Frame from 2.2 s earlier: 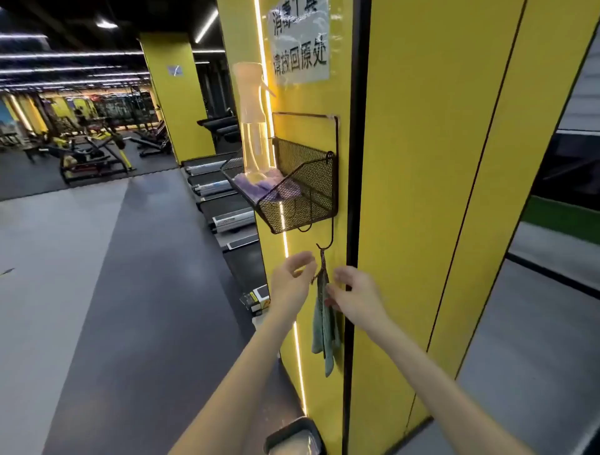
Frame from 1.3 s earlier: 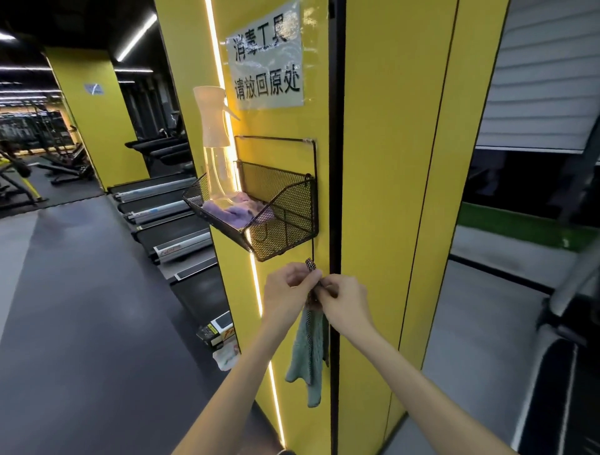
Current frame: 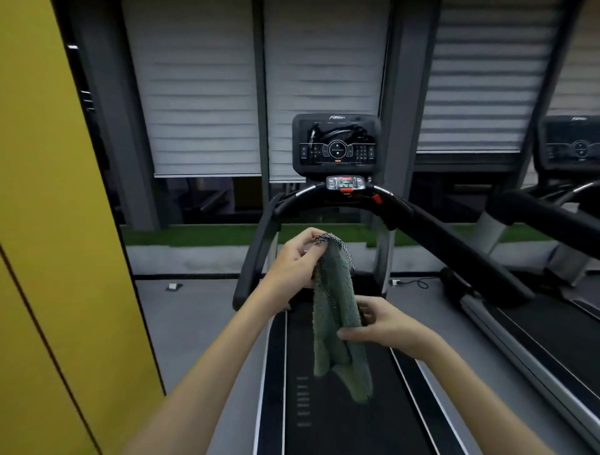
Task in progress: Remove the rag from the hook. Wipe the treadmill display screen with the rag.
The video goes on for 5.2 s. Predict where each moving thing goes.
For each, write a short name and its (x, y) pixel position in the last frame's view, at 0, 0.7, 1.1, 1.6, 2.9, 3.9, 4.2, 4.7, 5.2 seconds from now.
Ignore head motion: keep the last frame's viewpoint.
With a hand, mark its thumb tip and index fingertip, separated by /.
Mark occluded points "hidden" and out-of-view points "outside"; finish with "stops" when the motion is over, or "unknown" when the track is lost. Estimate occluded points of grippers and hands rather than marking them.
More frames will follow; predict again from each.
green cleaning rag: (337, 319) (371, 201) (385, 164) (378, 146) (372, 140) (366, 144) (370, 136) (371, 136) (375, 137)
left hand: (326, 240)/(335, 249) (352, 165)/(347, 162) (366, 143)/(365, 138) (357, 131)/(361, 125) (374, 129)/(374, 129) (365, 136)/(365, 132) (362, 133)/(368, 128) (368, 129)/(368, 126) (373, 135)/(375, 130)
right hand: (336, 333)/(330, 308) (388, 185)/(380, 184) (400, 140)/(398, 139) (394, 140)/(392, 132) (371, 125)/(370, 133) (371, 138)/(367, 140) (377, 136)/(379, 129) (376, 131)/(375, 129) (375, 125)/(370, 131)

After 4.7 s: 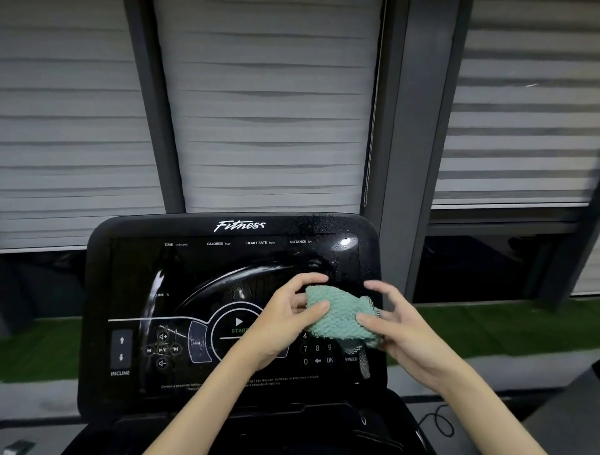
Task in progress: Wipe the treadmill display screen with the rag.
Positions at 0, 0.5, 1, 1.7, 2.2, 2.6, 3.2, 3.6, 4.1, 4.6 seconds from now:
green cleaning rag: (341, 314) (357, 324) (360, 216) (350, 277) (348, 226) (356, 315) (349, 277) (354, 300) (353, 276) (356, 296)
left hand: (330, 304)/(330, 280) (349, 311)/(356, 291) (292, 243)/(278, 221) (290, 248)/(279, 218) (288, 248)/(278, 218) (289, 248)/(278, 218) (291, 258)/(282, 227) (291, 259)/(282, 228) (290, 258)/(282, 229) (285, 265)/(279, 235)
right hand: (358, 319)/(357, 288) (356, 328)/(338, 306) (375, 229)/(365, 202) (380, 291)/(354, 274) (379, 246)/(354, 222) (388, 328)/(360, 309) (379, 290)/(354, 269) (388, 312)/(361, 288) (387, 293)/(361, 267) (393, 308)/(364, 282)

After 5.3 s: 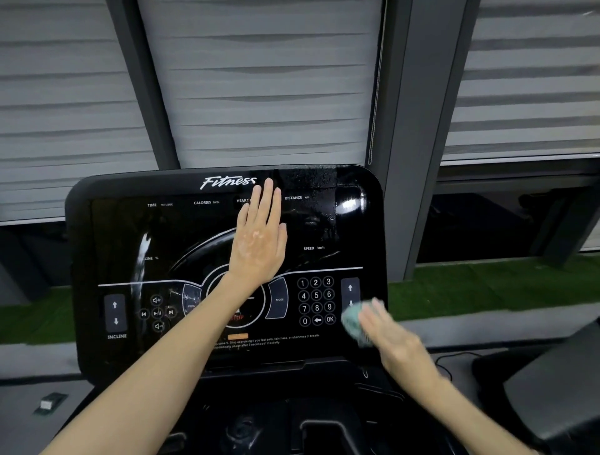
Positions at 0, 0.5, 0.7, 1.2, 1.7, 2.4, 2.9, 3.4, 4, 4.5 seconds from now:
green cleaning rag: (357, 322) (353, 234) (353, 233) (368, 334) (351, 227) (307, 340) (327, 331) (330, 189) (330, 208) (313, 297)
left hand: (280, 225)/(272, 192) (280, 223)/(273, 191) (279, 224)/(272, 191) (280, 224)/(273, 191) (279, 225)/(272, 191) (280, 225)/(272, 190) (264, 221)/(252, 188) stops
right hand: (393, 327)/(363, 308) (386, 241)/(361, 223) (392, 244)/(362, 225) (393, 338)/(364, 323) (387, 245)/(362, 222) (323, 345)/(305, 338) (352, 329)/(327, 318) (361, 208)/(339, 184) (360, 228)/(339, 199) (335, 301)/(316, 288)

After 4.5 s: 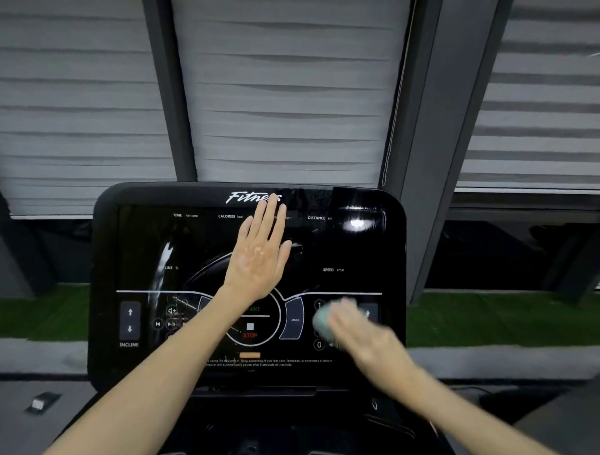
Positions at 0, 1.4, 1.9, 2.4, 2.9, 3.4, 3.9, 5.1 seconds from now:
green cleaning rag: (330, 321) (296, 212) (275, 324) (274, 214) (248, 361) (247, 207) (227, 353) (214, 315)
left hand: (286, 240)/(277, 206) (235, 242)/(232, 209) (231, 243)/(232, 211) (228, 245)/(230, 213) (213, 241)/(215, 210) (198, 242)/(207, 211) (195, 241)/(206, 211) (203, 260)/(224, 252)
right hand: (353, 327)/(333, 312) (318, 222)/(305, 207) (301, 342)/(278, 317) (297, 222)/(285, 208) (272, 368)/(247, 348) (270, 214)/(262, 205) (244, 352)/(230, 342) (226, 324)/(205, 329)

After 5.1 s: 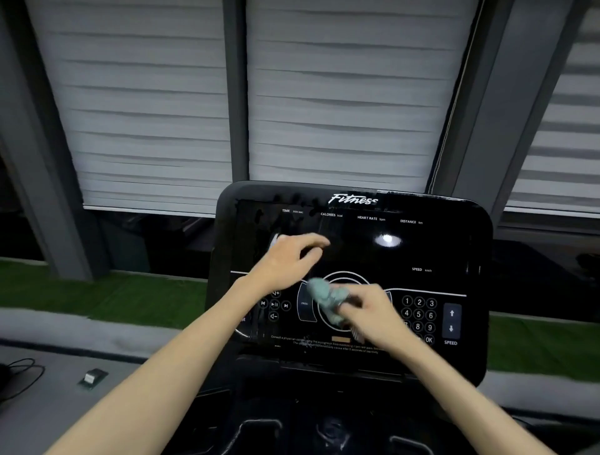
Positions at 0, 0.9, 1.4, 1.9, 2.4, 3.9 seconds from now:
green cleaning rag: (328, 296) (338, 278) (327, 187) (334, 228) (331, 207) (309, 281)
left hand: (319, 250)/(329, 245) (347, 268)/(345, 277) (323, 193)/(316, 178) (324, 243)/(328, 220) (300, 217)/(323, 198) (286, 278)/(304, 277)
right hand: (336, 306)/(324, 307) (336, 300)/(333, 269) (375, 224)/(373, 216) (360, 219)/(366, 195) (360, 225)/(367, 197) (358, 224)/(367, 197)

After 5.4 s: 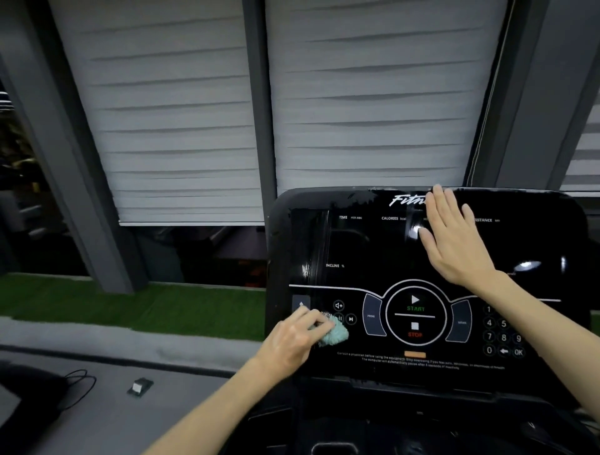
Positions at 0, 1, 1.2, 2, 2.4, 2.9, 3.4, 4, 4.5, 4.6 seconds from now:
green cleaning rag: (332, 330) (319, 287) (318, 219) (320, 300) (327, 286) (325, 235) (316, 363) (296, 228) (297, 284) (300, 241)
left hand: (302, 330)/(328, 324) (300, 304)/(315, 285) (291, 230)/(312, 214) (294, 314)/(315, 291) (306, 310)/(322, 279) (301, 256)/(319, 229) (290, 383)/(317, 354) (269, 244)/(289, 221) (268, 300)/(294, 276) (271, 257)/(294, 232)
right hand: (423, 228)/(431, 196) (422, 227)/(432, 195) (422, 228)/(432, 195) (420, 227)/(432, 197) (419, 228)/(432, 198) (377, 241)/(383, 211) (373, 244)/(380, 214) stops

